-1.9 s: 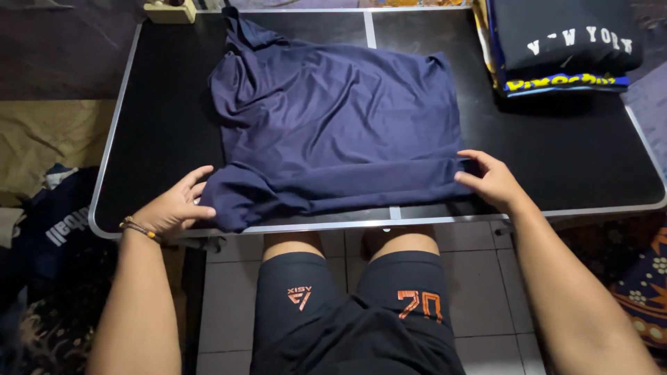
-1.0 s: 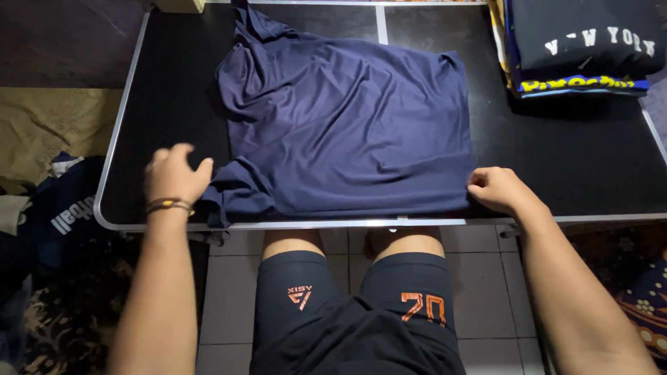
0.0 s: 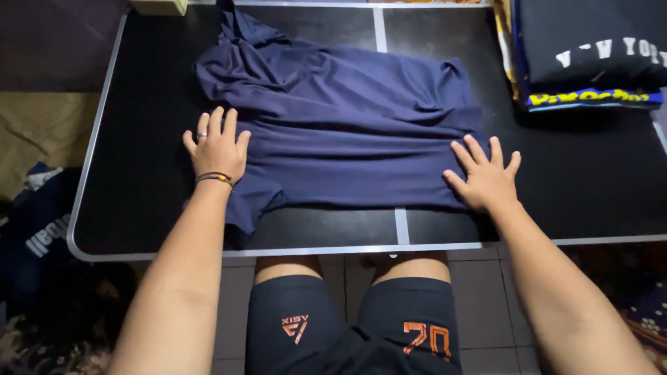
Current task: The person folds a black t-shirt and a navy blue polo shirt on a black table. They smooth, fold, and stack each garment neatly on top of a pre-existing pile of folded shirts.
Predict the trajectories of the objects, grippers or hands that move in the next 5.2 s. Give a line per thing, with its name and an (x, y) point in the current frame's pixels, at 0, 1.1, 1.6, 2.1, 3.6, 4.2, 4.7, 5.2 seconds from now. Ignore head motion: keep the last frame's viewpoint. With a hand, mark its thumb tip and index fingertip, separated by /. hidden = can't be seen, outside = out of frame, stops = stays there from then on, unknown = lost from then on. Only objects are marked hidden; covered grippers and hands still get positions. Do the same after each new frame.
navy blue polo shirt: (344, 127) (341, 152) (341, 127) (339, 117) (338, 129) stops
left hand: (246, 134)/(233, 112) (191, 245)/(184, 217) (149, 154)/(159, 153) (188, 91)/(197, 96) (244, 149)/(251, 118) (213, 105)/(209, 112) (208, 109)/(208, 109) (270, 170)/(256, 154)
right hand: (447, 172)/(455, 145) (465, 225)/(469, 215) (483, 176)/(483, 172) (479, 131)/(489, 124) (472, 155)/(481, 165) (496, 154)/(493, 151) (495, 147)/(502, 136) (433, 164)/(435, 148)

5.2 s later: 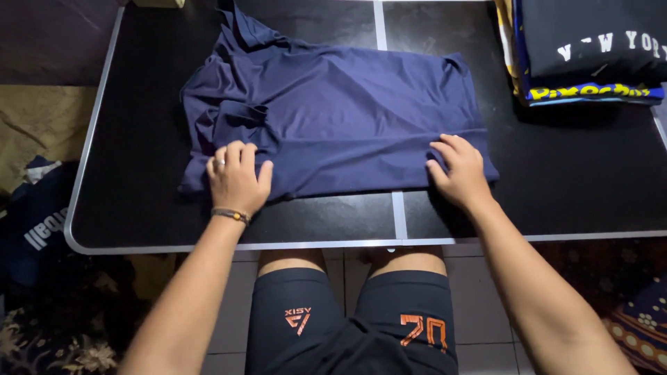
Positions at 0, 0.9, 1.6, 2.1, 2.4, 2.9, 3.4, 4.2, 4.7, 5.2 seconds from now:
navy blue polo shirt: (336, 123) (336, 131) (336, 140) (339, 143) (341, 139) (333, 138) stops
left hand: (268, 166)/(254, 150) (187, 189)/(180, 183) (188, 215)/(188, 194) (198, 190)/(186, 187) (213, 133)/(202, 137) (164, 110)/(174, 113) (168, 135)/(163, 139) (228, 166)/(228, 158) (239, 151)/(240, 147) (229, 138)/(217, 106)
right hand: (431, 161)/(433, 145) (433, 189)/(439, 163) (439, 199)/(445, 172) (440, 203)/(447, 174) (435, 196)/(448, 173) stops

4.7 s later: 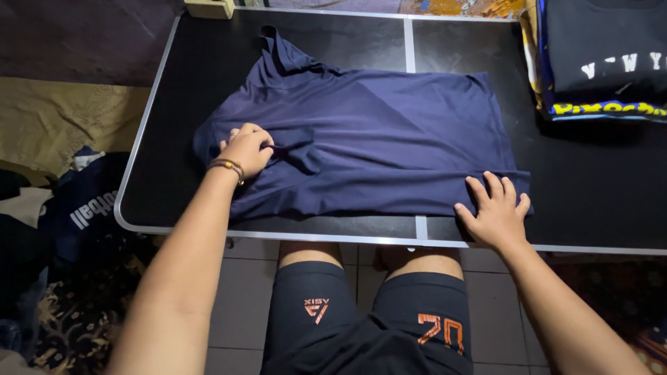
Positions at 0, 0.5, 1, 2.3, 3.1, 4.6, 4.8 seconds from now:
navy blue polo shirt: (361, 144) (362, 143) (364, 142) (357, 140) (357, 143) (345, 144) (339, 143)
left hand: (272, 150)/(272, 147) (264, 136)/(255, 107) (270, 135)/(265, 110) (243, 122)/(254, 111) (243, 129)/(247, 125) (254, 148)/(258, 131) (246, 140)/(247, 121)
right hand: (459, 205)/(469, 179) (458, 205)/(469, 179) (458, 204)/(470, 179) (297, 124)/(298, 119) (302, 140)/(314, 138) (266, 134)/(261, 105) (258, 140)/(237, 85)

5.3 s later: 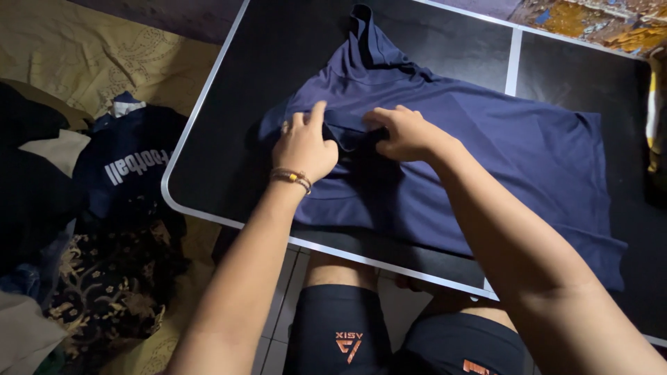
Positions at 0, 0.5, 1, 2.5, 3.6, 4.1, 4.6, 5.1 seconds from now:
navy blue polo shirt: (440, 169) (447, 166) (450, 176) (434, 175) (460, 189) (448, 200) (437, 197) (432, 190)
left hand: (324, 142)/(322, 107) (319, 98)/(313, 68) (287, 199)/(276, 202) (381, 82)/(395, 53) (387, 104)/(367, 92) (377, 112)/(376, 108) (334, 98)/(323, 100) (316, 94)/(312, 88)
right hand: (378, 147)/(364, 120) (388, 121)/(391, 92) (350, 175)/(342, 144) (581, 128)/(585, 106) (610, 186)/(615, 177) (599, 181)/(599, 176) (616, 164)/(610, 166) (554, 193)/(557, 179)

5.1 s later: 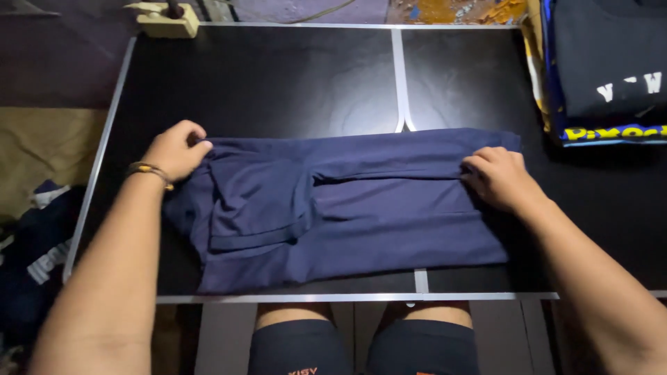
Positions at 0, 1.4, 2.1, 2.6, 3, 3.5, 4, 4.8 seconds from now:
navy blue polo shirt: (349, 206) (369, 207) (343, 219) (344, 218) (330, 207) (349, 205) (387, 194) (430, 192)
left hand: (209, 146)/(205, 140) (203, 233)/(199, 241) (191, 276)/(190, 288) (198, 262)/(201, 275) (171, 248)/(168, 258) (247, 223)/(239, 222) (413, 227)/(411, 225) (450, 210)/(454, 203)
right hand: (464, 177)/(463, 163) (223, 153)/(226, 137) (188, 143)/(196, 130) (165, 163)/(205, 147) (176, 141)/(174, 134) (231, 107)/(225, 104) (387, 114)/(390, 106) (495, 140)/(505, 123)

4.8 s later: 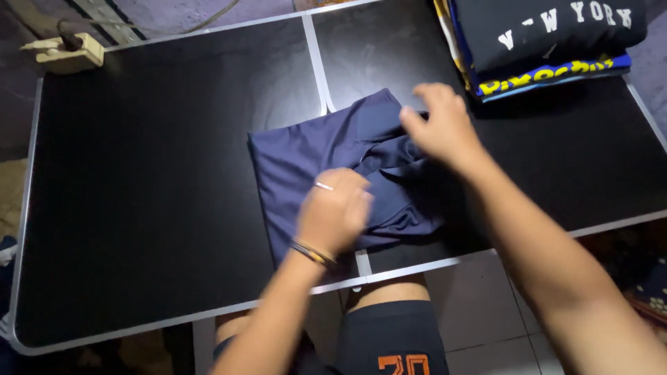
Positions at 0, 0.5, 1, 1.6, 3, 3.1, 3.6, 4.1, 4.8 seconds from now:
navy blue polo shirt: (349, 177) (339, 180) (333, 180) (285, 193) (297, 186) (299, 188) (297, 191) (296, 192) (289, 189)
left hand: (364, 192)/(368, 185) (300, 165)/(295, 143) (258, 174)/(252, 172) (233, 222)/(225, 219) (262, 108)/(247, 83) (287, 99)/(281, 65) (285, 87)/(290, 91) (285, 81)/(288, 84) (246, 128)/(226, 117)
right hand: (405, 112)/(414, 92) (364, 199)/(367, 168) (372, 194)/(367, 162) (314, 129)/(304, 116) (323, 91)/(322, 85) (325, 87)/(322, 88) (316, 97)/(333, 101) (319, 126)/(339, 118) (305, 116)/(316, 99)

